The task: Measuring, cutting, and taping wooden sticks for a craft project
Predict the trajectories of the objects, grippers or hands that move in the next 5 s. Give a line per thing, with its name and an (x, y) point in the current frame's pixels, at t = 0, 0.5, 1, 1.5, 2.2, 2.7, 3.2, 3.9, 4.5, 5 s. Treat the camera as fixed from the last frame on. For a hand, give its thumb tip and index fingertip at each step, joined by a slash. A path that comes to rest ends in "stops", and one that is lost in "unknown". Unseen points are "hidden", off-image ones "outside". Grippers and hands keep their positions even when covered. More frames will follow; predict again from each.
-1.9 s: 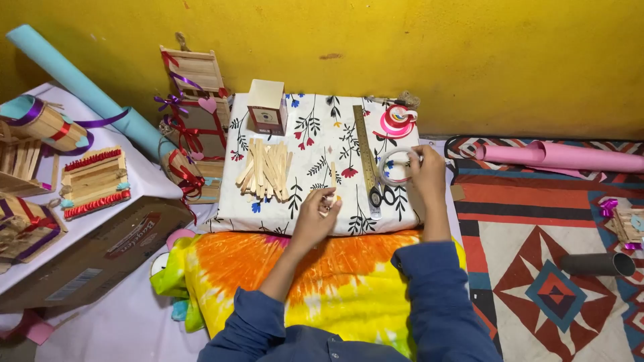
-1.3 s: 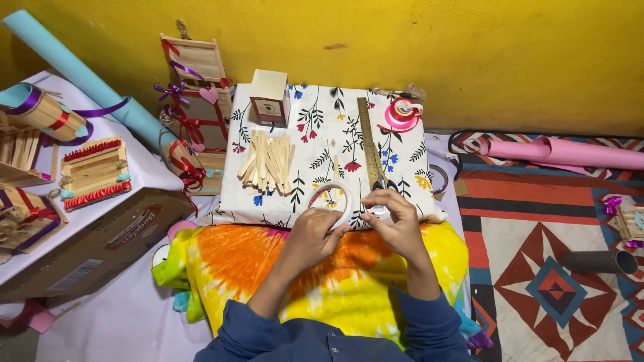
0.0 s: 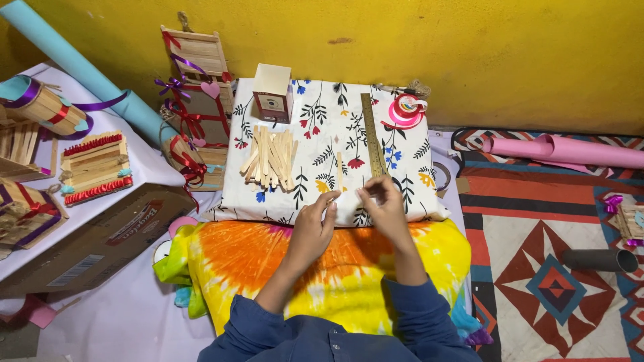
white tape roll: (328, 206) (324, 203) (319, 204) (320, 215) (320, 216) (320, 217) (318, 213) (312, 198) (295, 187) (303, 192)
black-handled scissors: (382, 171) (387, 179) (396, 201) (365, 235) (362, 234) (362, 232) (360, 224) (366, 229) (388, 189) (383, 181)
left hand: (332, 206)/(339, 195) (326, 206)/(331, 195) (322, 203)/(332, 190) (329, 211)/(341, 201) (330, 214)/(338, 206) (330, 215)/(339, 207) (325, 213)/(335, 203) (330, 216)/(331, 211) (311, 197)/(318, 192) (315, 209)/(326, 196)
right hand: (359, 192)/(366, 188) (390, 192)/(400, 195) (384, 225)/(387, 220) (361, 262)/(371, 255) (360, 259)/(372, 257) (362, 257)/(373, 256) (371, 247)/(376, 245) (380, 244)/(385, 234) (396, 210)/(403, 204) (380, 188)/(384, 183)

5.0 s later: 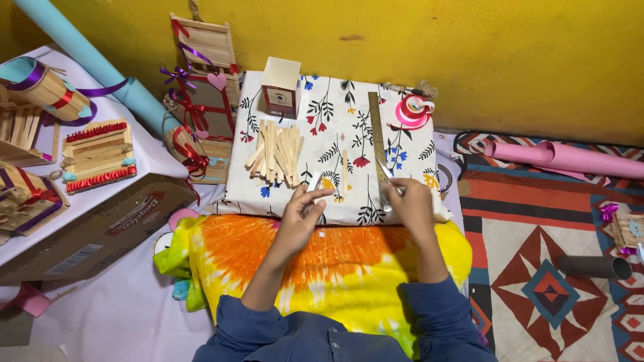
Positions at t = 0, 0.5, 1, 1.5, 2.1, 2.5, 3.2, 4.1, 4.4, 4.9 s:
white tape roll: (312, 188) (320, 192) (321, 181) stops
wooden craft stick: (345, 169) (345, 169) (345, 158) (356, 179) (334, 183) (322, 188) (328, 192) (355, 198) stops
left hand: (323, 206)/(334, 193) (332, 203)/(340, 188) (327, 196)/(336, 177) (326, 196)/(339, 183) (342, 194)/(341, 182) (351, 192)/(350, 186) (352, 196)/(351, 192) (347, 201)/(357, 213) (350, 201)/(361, 209) (353, 204)/(365, 207)
right hand: (386, 187)/(389, 183) (339, 194)/(342, 190) (340, 167)/(350, 144) (351, 165)/(365, 145) (366, 174)/(365, 165) (358, 188)/(354, 186) (361, 190)/(360, 187) (367, 190)/(367, 190) (370, 199)/(371, 197) (368, 202)/(371, 200)

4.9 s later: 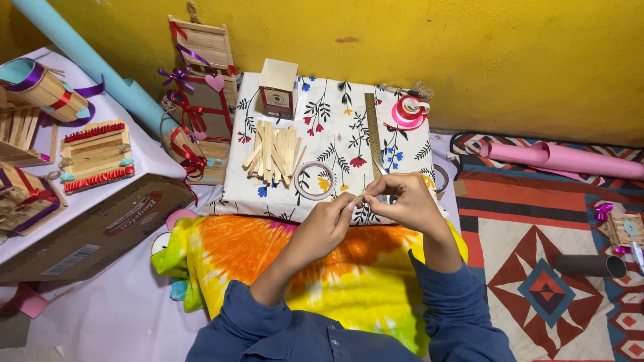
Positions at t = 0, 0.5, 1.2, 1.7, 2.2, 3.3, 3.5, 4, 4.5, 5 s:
white tape roll: (314, 180) (314, 180) (314, 180) (314, 180) (317, 183) (346, 186) (343, 188) (340, 196) stops
black-handled scissors: (382, 170) (382, 170) (382, 170) (382, 170) (382, 170) (395, 190) (399, 198) (387, 195) (370, 194) (388, 195)
wooden craft stick: (357, 199) (354, 196) (342, 200) (290, 183) (316, 187) (328, 200) stops
left hand: (351, 203)/(363, 206) (349, 203)/(357, 199) (349, 197)/(355, 199) (294, 186)/(301, 183) (331, 203)/(326, 188) (348, 211)/(345, 201) (348, 211)/(344, 201) (350, 212)/(345, 204) (349, 208)/(343, 201) (350, 205)/(348, 195)
right hand: (366, 202)/(368, 199) (359, 198)/(367, 197) (354, 188)/(352, 189) (343, 191)/(342, 180) (337, 195)/(335, 191) (401, 213)/(411, 208) (407, 207)/(406, 206) (361, 198)/(379, 192) (352, 194)/(367, 193) (368, 202)/(383, 200)

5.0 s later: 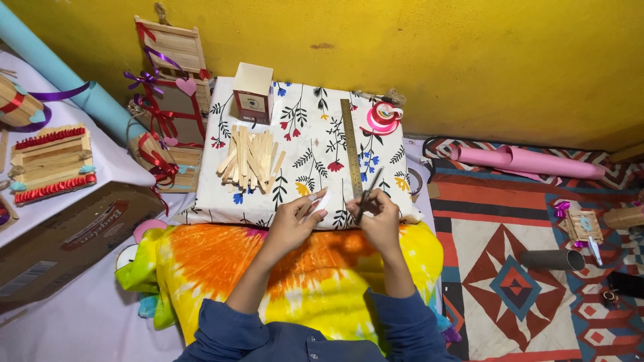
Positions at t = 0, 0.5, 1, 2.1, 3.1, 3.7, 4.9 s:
white tape roll: (316, 204) (318, 208) (317, 208) (312, 201) (296, 183) stops
black-handled scissors: (365, 198) (357, 226) (358, 222) (356, 215) (365, 232) (389, 182) (380, 188)
left hand: (329, 210)/(327, 199) (327, 212)/(328, 193) (329, 210)/(326, 211) (328, 214)/(323, 201) (324, 211)/(324, 211) (318, 199)/(319, 194) (320, 203)/(326, 207)
right hand: (346, 206)/(361, 204) (351, 249)/(368, 240) (353, 243)/(372, 237) (365, 234)/(375, 230) (372, 242)/(376, 230) (388, 200)/(396, 199) (335, 204)/(334, 203)

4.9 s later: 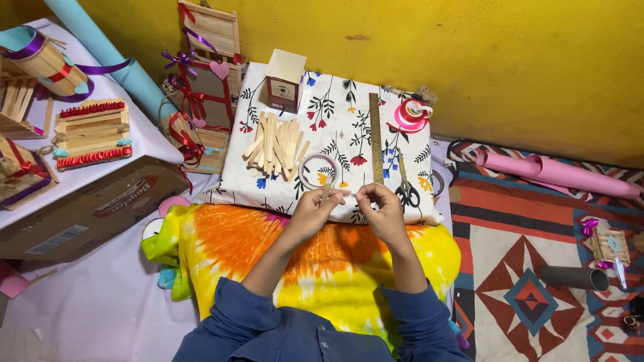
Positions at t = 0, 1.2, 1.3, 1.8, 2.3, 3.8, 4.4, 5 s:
wooden craft stick: (326, 191) (318, 191) (317, 192) (319, 192) (320, 199) (322, 188) (354, 169) (352, 170)
left hand: (342, 194)/(348, 199) (336, 194)/(333, 185) (338, 196)/(336, 187) (342, 195)/(339, 187) (345, 200)/(342, 193) (337, 194)/(339, 196) (285, 173)/(284, 161) (273, 170)/(272, 163)
right hand: (356, 197)/(355, 196) (351, 197)/(353, 198) (351, 197)/(351, 197) (349, 198)/(352, 199) (350, 198)/(355, 198) (341, 201)/(341, 196) (360, 185)/(364, 183) (284, 154)/(287, 150)

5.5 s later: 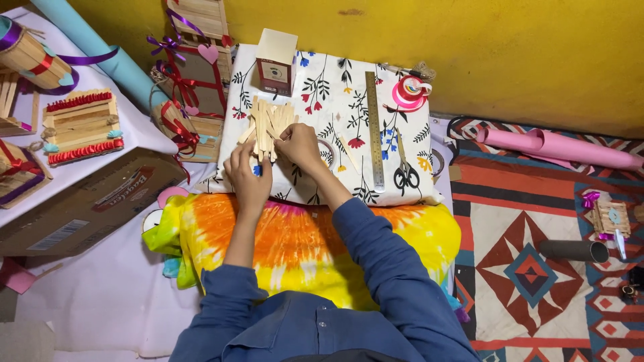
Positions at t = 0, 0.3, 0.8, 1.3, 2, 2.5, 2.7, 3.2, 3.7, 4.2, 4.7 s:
white tape roll: (321, 154) (321, 154) (321, 154) (321, 154) (321, 154) (312, 162) (313, 160) (312, 165) (320, 178) (330, 188) (330, 191)
black-handled scissors: (404, 166) (404, 166) (404, 166) (404, 166) (404, 166) (404, 166) (404, 166) (404, 166) (404, 166) (405, 175) (379, 209)
wooden craft stick: hidden (274, 132) (276, 133) (284, 132) (308, 148) (349, 157) (338, 152) (325, 163) (312, 163) (311, 177) (310, 183)
left hand: (266, 160)/(256, 145) (271, 142)/(262, 126) (285, 150)/(260, 125) (278, 144)/(260, 125) (306, 151)/(303, 145) (315, 175)/(304, 178) (330, 177)/(322, 170) (334, 176)/(321, 178) (331, 172)/(314, 183) (334, 188)/(315, 197) (333, 197)/(313, 207)
right hand: (275, 145)/(282, 141) (280, 141)/(285, 138) (281, 141)/(285, 142) (299, 141)/(304, 147) (323, 164)/(324, 167) (350, 159)/(345, 149) (341, 160)/(340, 153) (338, 167)/(341, 167) (377, 173)/(385, 158) (403, 187)/(413, 187) (379, 230)/(385, 214)

